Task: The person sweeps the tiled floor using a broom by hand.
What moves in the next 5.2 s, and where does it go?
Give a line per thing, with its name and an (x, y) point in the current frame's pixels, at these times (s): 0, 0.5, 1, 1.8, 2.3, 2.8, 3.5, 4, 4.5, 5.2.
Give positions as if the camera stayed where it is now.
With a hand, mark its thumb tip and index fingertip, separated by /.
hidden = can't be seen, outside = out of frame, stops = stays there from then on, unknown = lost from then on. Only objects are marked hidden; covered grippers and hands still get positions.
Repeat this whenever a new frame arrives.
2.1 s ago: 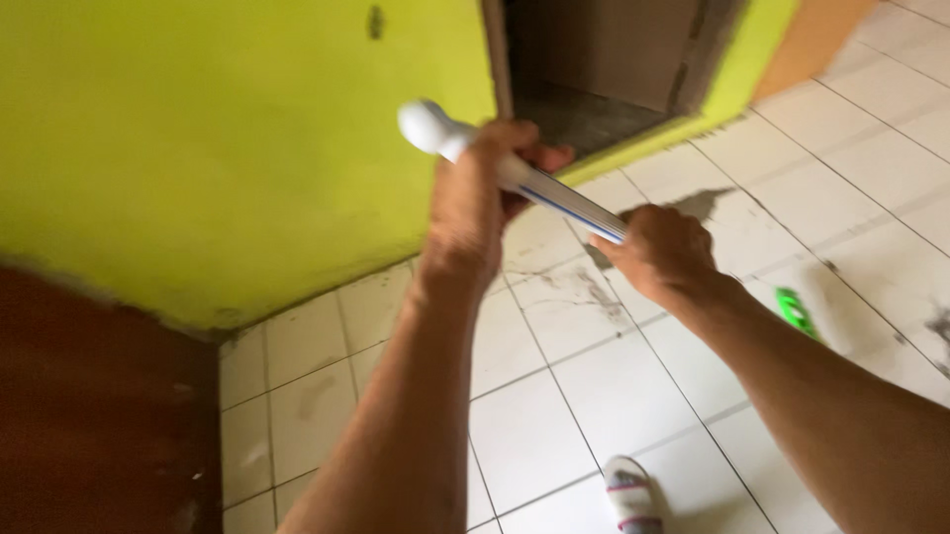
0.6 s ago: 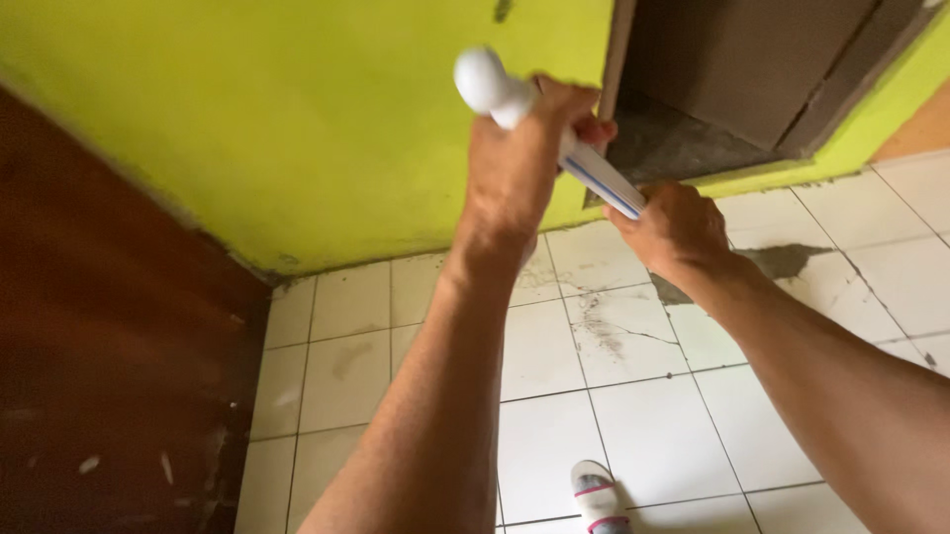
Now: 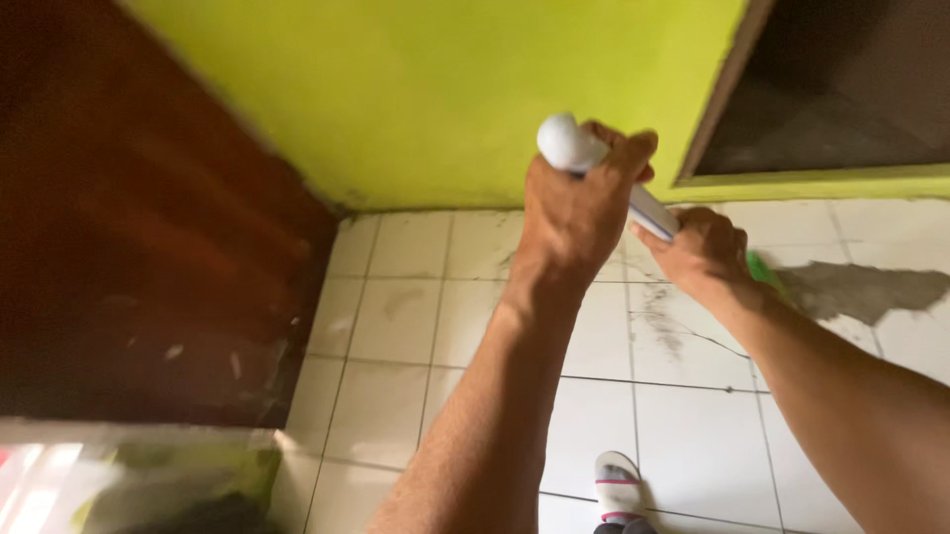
broom with white handle and green head: (661, 223) (478, 172) (572, 207) (395, 250) (374, 153) (297, 129) (401, 137) (375, 118) (401, 129) (610, 241)
left hand: (651, 140)/(641, 164) outside/(391, 37) (552, 158)/(535, 178) (302, 109)/(339, 146) (357, 143)/(364, 162) (286, 121)/(315, 150) (395, 131)/(388, 132) (376, 120)/(369, 143) outside (459, 68)/(571, 141)
right hand: (634, 228)/(659, 240) (470, 196)/(506, 216) (564, 221)/(597, 219) (407, 235)/(386, 233) (385, 143)/(374, 163) (335, 189)/(321, 211) (427, 189)/(434, 162) (427, 220)/(453, 209) (381, 142)/(431, 155) (594, 249)/(656, 281)

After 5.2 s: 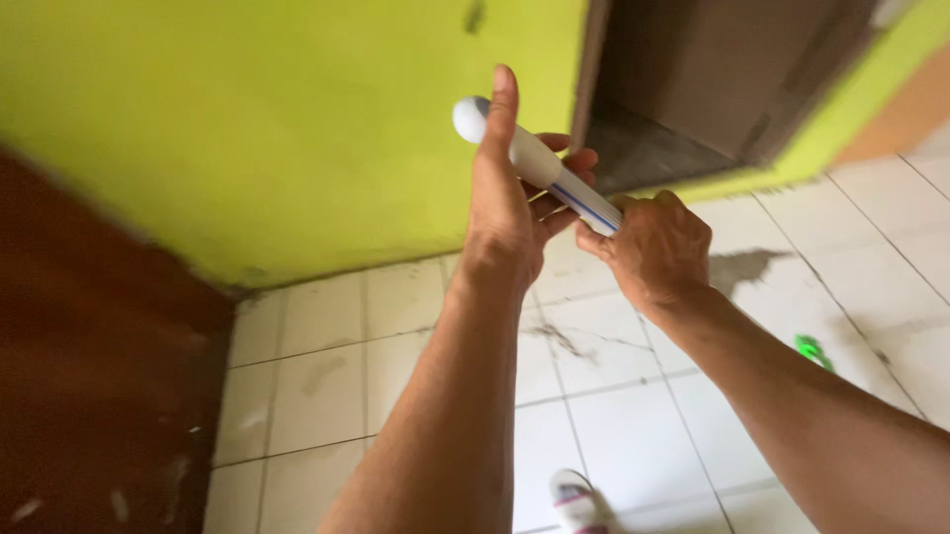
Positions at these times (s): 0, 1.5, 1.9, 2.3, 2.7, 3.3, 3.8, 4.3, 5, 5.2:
broom with white handle and green head: (598, 217) (716, 206) (900, 297) outside (932, 325) (851, 184) outside outside outside outside
right hand: (573, 233)/(625, 249) (691, 228)/(735, 249) (851, 322)/(867, 328) outside (871, 338)/(889, 354) (760, 203)/(776, 226) (945, 216)/outside outside outside (878, 180)/(890, 185)

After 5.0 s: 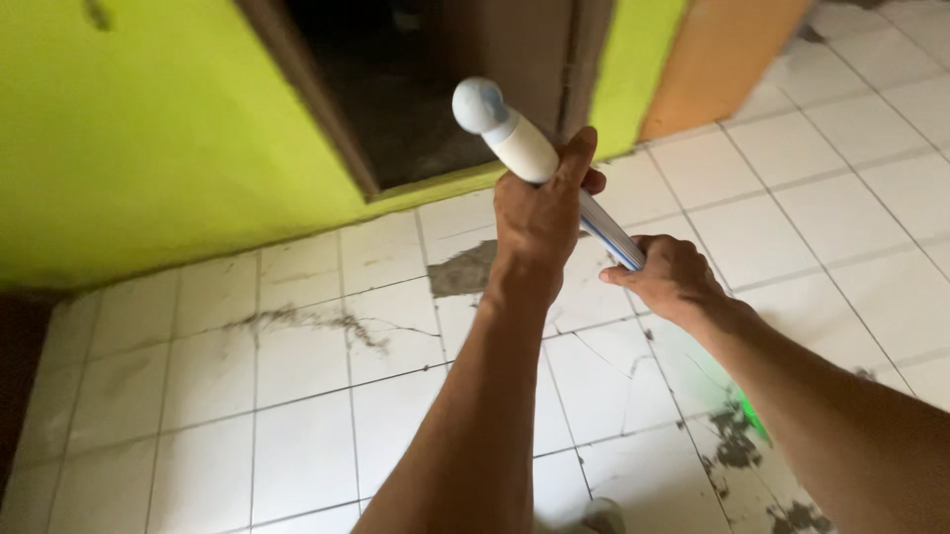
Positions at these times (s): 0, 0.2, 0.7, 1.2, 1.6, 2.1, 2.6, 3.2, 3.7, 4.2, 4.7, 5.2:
broom with white handle and green head: (623, 249) (521, 211) (418, 113) (708, 174) (839, 142) (694, 95) (554, 27) (768, 124) (936, 124) (872, 27) outside (905, 37)
left hand: (589, 134)/(592, 167) (462, 66)/(478, 112) outside (679, 31)/(648, 56) (848, 7)/(813, 30) outside outside outside outside/(947, 16) outside outside outside
right hand: (605, 277)/(631, 276) (509, 239)/(537, 239) (414, 149)/(468, 167) (693, 209)/(706, 213) (801, 178)/(806, 196) (660, 133)/(674, 137) (511, 75)/(548, 96) (723, 161)/(751, 172) (893, 163)/(894, 170) (821, 70)/(822, 76) (732, 7)/(753, 35) (841, 82)/(875, 101)

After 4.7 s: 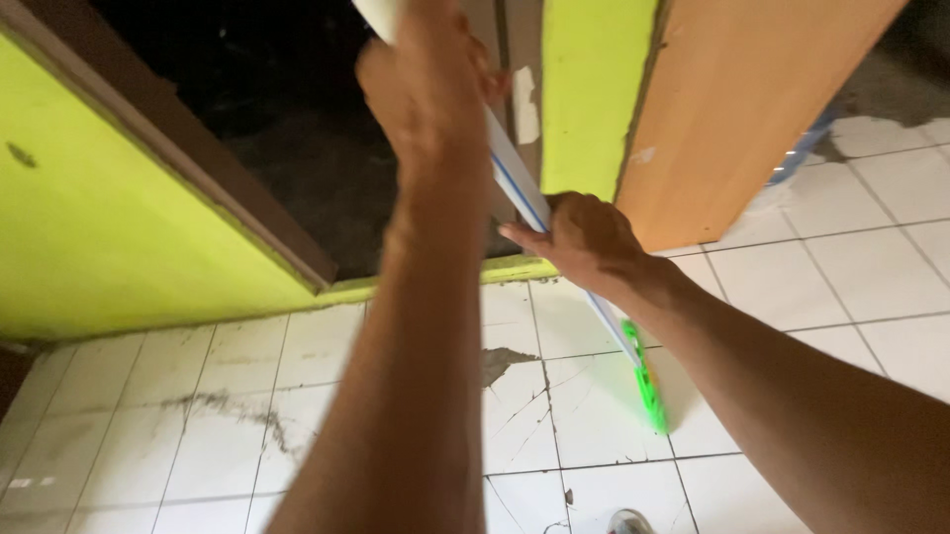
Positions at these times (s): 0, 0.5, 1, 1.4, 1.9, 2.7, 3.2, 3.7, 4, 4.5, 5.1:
broom with white handle and green head: (534, 212) (714, 293) (924, 323) outside (887, 211) (838, 193) outside outside outside outside outside
left hand: outside/(469, 48) (670, 118)/(654, 157) outside/(944, 230) outside (936, 130)/(910, 150) (858, 13)/(829, 36) outside outside outside outside outside
right hand: (511, 232)/(557, 252) (672, 311)/(724, 334) (903, 353)/(898, 349) outside (854, 236)/(850, 243) (809, 219)/(819, 233) outside outside outside outside (916, 154)/(927, 141)

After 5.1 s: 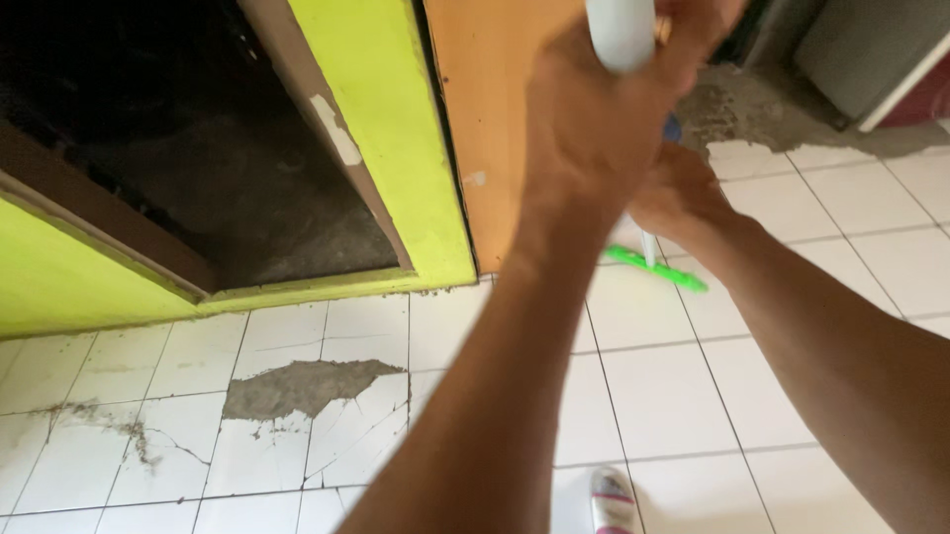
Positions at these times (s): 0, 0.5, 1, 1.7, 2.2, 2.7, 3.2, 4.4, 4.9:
broom with white handle and green head: (649, 242) (685, 113) (682, 138) (410, 240) (520, 297) (461, 300) (199, 301) outside (49, 244)
left hand: (718, 24)/(689, 50) (727, 102)/(717, 102) (701, 154)/(693, 147) (238, 51)/(296, 62) (453, 235)/(464, 243) (392, 257)/(383, 245) (53, 243)/(29, 231) outside outside
right hand: (602, 187)/(628, 172) (626, 204)/(634, 174) (615, 214)/(620, 201) (458, 262)/(458, 248) (542, 312)/(546, 311) (464, 316)/(493, 321) (226, 314)/(278, 319) (9, 322)/(80, 310) (107, 263)/(152, 247)

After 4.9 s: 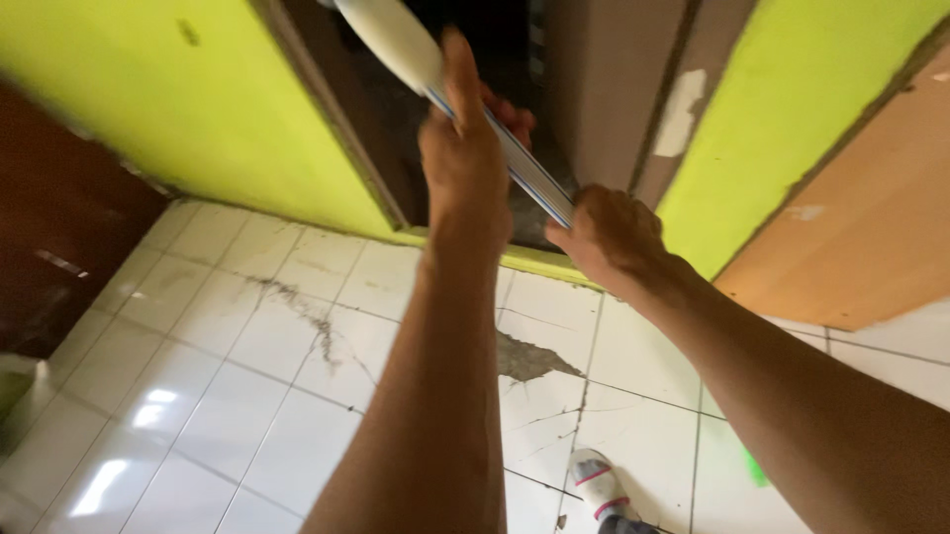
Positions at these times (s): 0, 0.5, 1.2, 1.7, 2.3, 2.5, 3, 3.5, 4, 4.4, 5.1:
broom with white handle and green head: (555, 205) (600, 209) (327, 131) (401, 223) (289, 106) (304, 141) (362, 152) (299, 102) (279, 128) (285, 116) (317, 146)
left hand: (453, 45)/(488, 102) (536, 105)/(563, 144) outside (269, 94)/(310, 126) outside (172, 13)/(161, 24) (278, 63)/(266, 70) outside outside/(149, 1) outside (204, 53)/(178, 54)
right hand: (547, 227)/(583, 223) (589, 229)/(611, 232) (323, 158)/(360, 155) (421, 259)/(433, 250) (306, 138)/(322, 137) (343, 168)/(358, 161) (384, 189)/(389, 194) (301, 135)/(313, 131) (279, 166)/(335, 170) (289, 145)/(321, 151) (342, 175)/(359, 168)

